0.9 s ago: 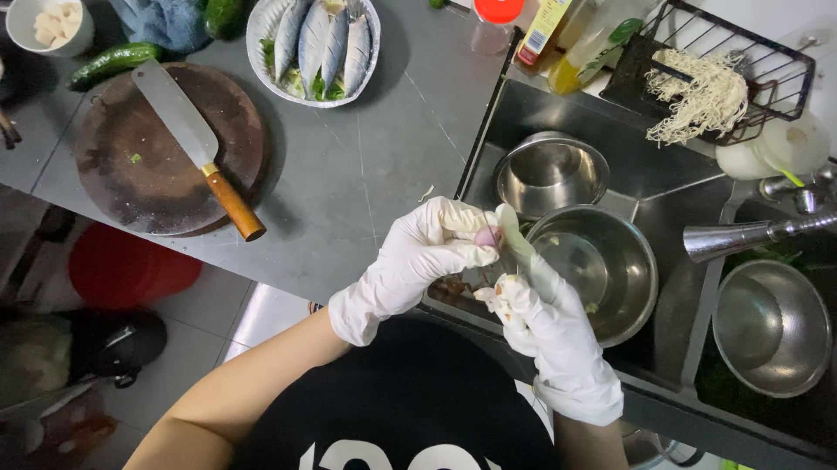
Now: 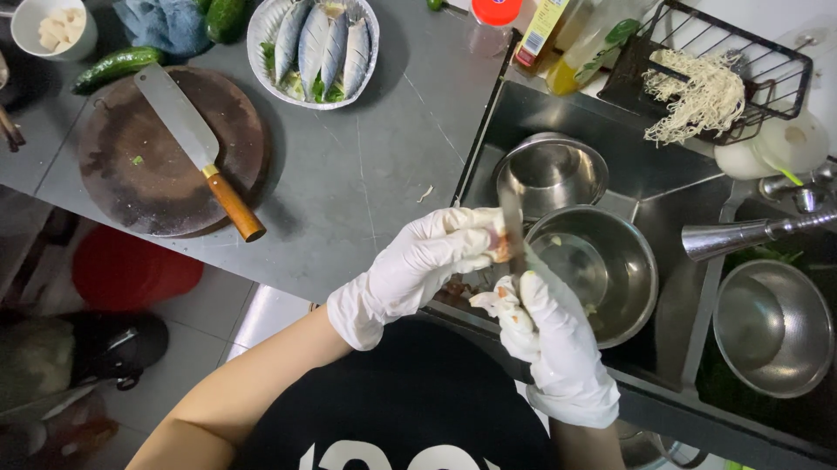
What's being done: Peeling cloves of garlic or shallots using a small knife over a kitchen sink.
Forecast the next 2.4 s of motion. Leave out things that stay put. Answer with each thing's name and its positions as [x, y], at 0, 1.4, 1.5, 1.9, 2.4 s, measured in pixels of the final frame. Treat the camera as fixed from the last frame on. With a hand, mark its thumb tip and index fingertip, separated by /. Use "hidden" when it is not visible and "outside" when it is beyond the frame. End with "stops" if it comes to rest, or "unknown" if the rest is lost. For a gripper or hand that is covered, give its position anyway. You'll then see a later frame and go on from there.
small purple shallot: [498, 244] [508, 233] [502, 233] [481, 227] [479, 237]
small paring knife: [514, 238] [510, 256] [500, 246] [519, 245] [502, 230]
left hand: [478, 239]/[504, 225] [485, 248]/[511, 216] [481, 249]/[504, 211] [472, 235]/[495, 199] [471, 242]/[492, 212]
right hand: [542, 271]/[499, 257] [526, 280]/[525, 232] [515, 280]/[516, 231] [538, 263]/[512, 242] [519, 260]/[486, 265]

